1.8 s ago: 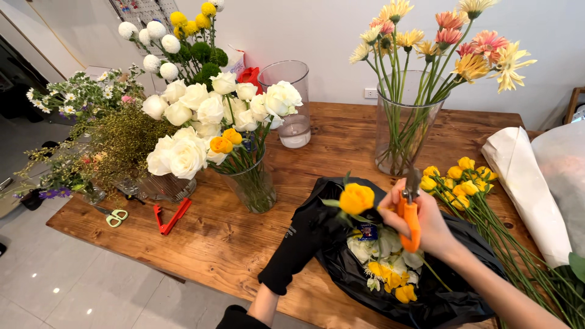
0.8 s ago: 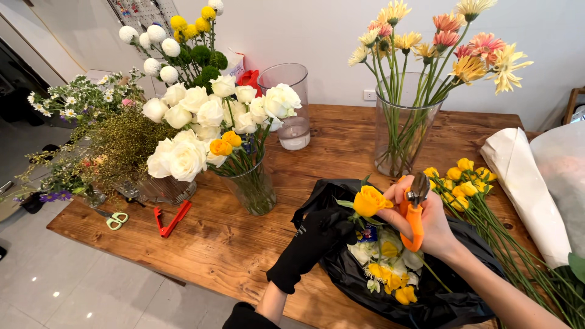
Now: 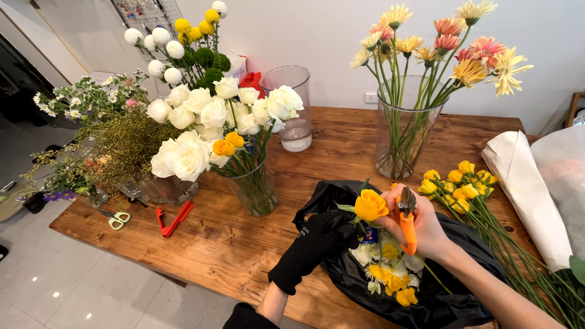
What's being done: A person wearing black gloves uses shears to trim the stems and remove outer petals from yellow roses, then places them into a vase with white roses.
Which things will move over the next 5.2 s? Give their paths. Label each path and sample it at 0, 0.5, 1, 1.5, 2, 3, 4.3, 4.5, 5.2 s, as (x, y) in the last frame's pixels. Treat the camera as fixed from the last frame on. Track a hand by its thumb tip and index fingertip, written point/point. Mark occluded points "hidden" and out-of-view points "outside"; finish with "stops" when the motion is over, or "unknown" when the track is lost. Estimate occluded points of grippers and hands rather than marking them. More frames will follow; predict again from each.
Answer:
orange-handled shears: (407, 219) (402, 221) (417, 242) (421, 224) (414, 217) (390, 230) (418, 247) (407, 243) (414, 246)
yellow rose: (370, 206) (374, 204) (299, 170) (347, 199) (388, 229) (387, 247) (254, 152) (156, 101) (200, 45)
left hand: (352, 231)/(358, 220) (355, 228)/(359, 223) (307, 199)/(317, 197) (317, 203)/(322, 193) (341, 227)/(352, 221) (356, 232)/(349, 233) (259, 175)/(257, 169) (200, 130)/(195, 131) (219, 77)/(210, 70)
right hand: (375, 219)/(393, 214) (384, 213)/(387, 210) (404, 248)/(422, 242) (399, 230)/(406, 226) (390, 225)/(405, 220) (392, 229)/(390, 231) (402, 250)/(405, 252) (388, 244)/(397, 250) (396, 248)/(405, 254)

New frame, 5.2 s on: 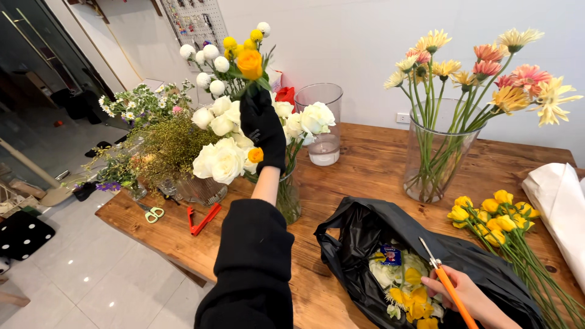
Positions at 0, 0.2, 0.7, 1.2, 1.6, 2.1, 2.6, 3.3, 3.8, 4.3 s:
orange-handled shears: (442, 276) (452, 278) (538, 269) (544, 294) (534, 290) (578, 275) (482, 266) (456, 312) (459, 312) (462, 304)
yellow rose: (249, 64) (276, 112) (284, 128) stops
yellow rose: hidden hidden hidden hidden hidden (512, 149) (328, 167) (244, 204) (251, 205) (264, 195)
left hand: (262, 93)/(255, 86) (282, 122)/(259, 110) (346, 174)/(348, 169) (429, 237)/(434, 235) (413, 247)/(417, 242) (422, 244)/(424, 251) (396, 224)/(409, 220) (301, 226)/(314, 229) (309, 229)/(319, 234) (321, 235)/(330, 237)
right hand: (422, 275)/(431, 283) (432, 279)/(441, 286) (509, 253)/(523, 262) (540, 295)/(546, 298) (536, 301)/(535, 285) (557, 267)/(569, 268) (458, 270)/(467, 256) (444, 294)/(440, 318) (441, 297)/(454, 324) (435, 287)/(463, 312)

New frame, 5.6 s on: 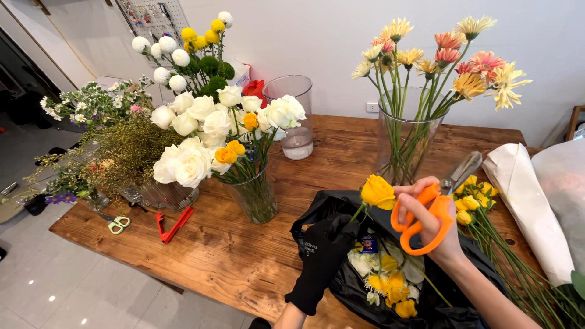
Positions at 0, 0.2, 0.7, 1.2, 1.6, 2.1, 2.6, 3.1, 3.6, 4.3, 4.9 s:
orange-handled shears: (433, 205) (422, 210) (417, 210) (424, 219) (419, 243) (404, 239) (398, 244) (420, 228) (422, 237) (404, 227) (409, 250)
yellow rose: (378, 192) (380, 192) (380, 199) (366, 216) (375, 230) (383, 239) (389, 243) (396, 246) (360, 211) (341, 217) (175, 52)
left hand: (354, 225)/(355, 226) (358, 227)/(361, 224) (366, 229)/(368, 228) (353, 231)/(356, 227) (362, 242)/(352, 250) (366, 244)/(364, 253) (367, 251)/(368, 257) (371, 250)/(370, 259) (349, 230)/(347, 226) (319, 226)/(327, 212) (188, 78)/(202, 67)
right hand: (401, 197)/(413, 196) (387, 209)/(402, 203) (384, 213)/(400, 207) (398, 223)/(412, 217) (389, 244)/(394, 228) (387, 241)/(396, 236) (398, 243)/(391, 242) (395, 230)/(409, 223) (392, 242)/(408, 237) (370, 228)/(385, 221) (386, 247)/(392, 246)

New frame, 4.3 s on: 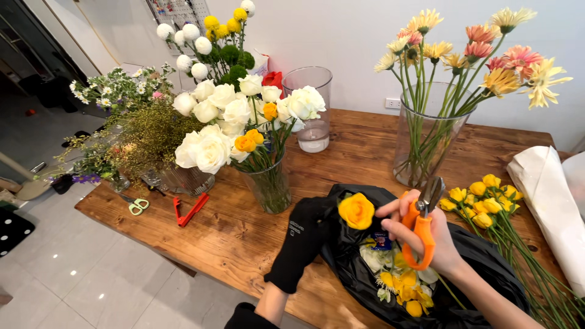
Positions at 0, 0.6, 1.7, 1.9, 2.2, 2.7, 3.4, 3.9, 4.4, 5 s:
orange-handled shears: (421, 224) (424, 249) (450, 251) (457, 253) (451, 244) (460, 245) (492, 252) (500, 257) (520, 269) (533, 262)
yellow rose: (356, 211) (201, 38) hidden hidden hidden hidden (261, 107) stops
left hand: (334, 218)/(343, 205) (213, 64)/(228, 53) (268, 123)/(268, 114) (263, 109)/(256, 89) (269, 185)/(231, 186) (265, 150)/(243, 146) (265, 173)/(246, 177) (274, 152)/(274, 158) (275, 155)/(274, 151) (357, 173)/(359, 167)
right hand: (386, 223)/(402, 217) (400, 244)/(407, 244) (425, 250)/(430, 249) (432, 253)/(438, 252) (427, 251)/(433, 251) (433, 251)/(439, 253) (464, 250)/(468, 250) (471, 258)/(479, 260) (494, 254)/(498, 260) (525, 264)/(535, 258)

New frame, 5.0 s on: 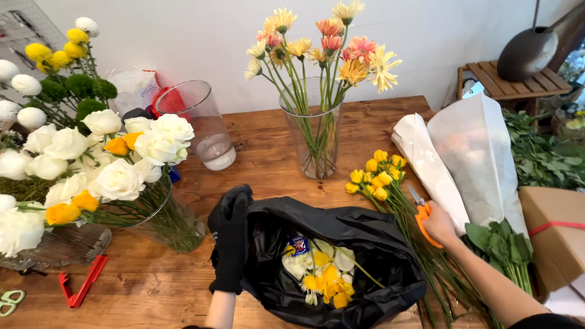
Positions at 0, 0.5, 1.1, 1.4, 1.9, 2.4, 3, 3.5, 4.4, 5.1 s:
orange-handled shears: (423, 215) (434, 211) (399, 229) (381, 223) (349, 281) (357, 285) (329, 219) (339, 227) (396, 222) (417, 224)
yellow rose: hidden (394, 171) (282, 192) (150, 232) (128, 265) (160, 247) (281, 227) (146, 224) (112, 197) (125, 216)
left hand: (241, 194)/(243, 186) (259, 207)/(263, 200) (343, 211)/(351, 203) (227, 235)/(240, 230) (191, 252)/(209, 251) (223, 248)/(235, 249) (279, 249)/(271, 246) (183, 239)/(187, 239) (132, 201)/(136, 213) (258, 202)/(247, 194)
right hand: (419, 219)/(424, 210) (430, 209)/(434, 212) (373, 229)/(377, 222) (358, 226)/(354, 213) (336, 270)/(334, 291) (336, 277)/(351, 294) (296, 236)/(315, 215) (317, 241)/(326, 224) (374, 229)/(382, 219) (410, 226)/(414, 215)

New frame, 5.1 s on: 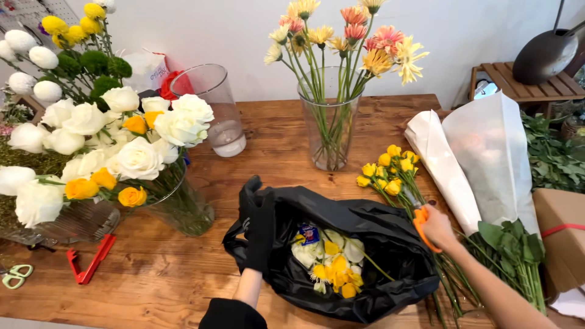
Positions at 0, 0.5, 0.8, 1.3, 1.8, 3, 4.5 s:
orange-handled shears: (421, 219) (447, 206) (451, 199) (393, 207) (358, 268) (336, 209) (328, 212)
yellow rose: hidden (390, 146) (362, 117) (153, 202) (105, 249) (285, 212) (287, 204)
left hand: (267, 188)/(255, 179) (279, 203)/(273, 192) (344, 210)/(344, 195) (245, 217)/(258, 211) (191, 234)/(210, 230) (249, 234)/(247, 215) (263, 237)/(269, 225)
right hand: (414, 222)/(418, 211) (427, 208)/(435, 203) (425, 205)/(436, 198) (373, 216)/(366, 208) (346, 253)/(343, 278) (301, 231)/(316, 206) (294, 220)/(309, 208)

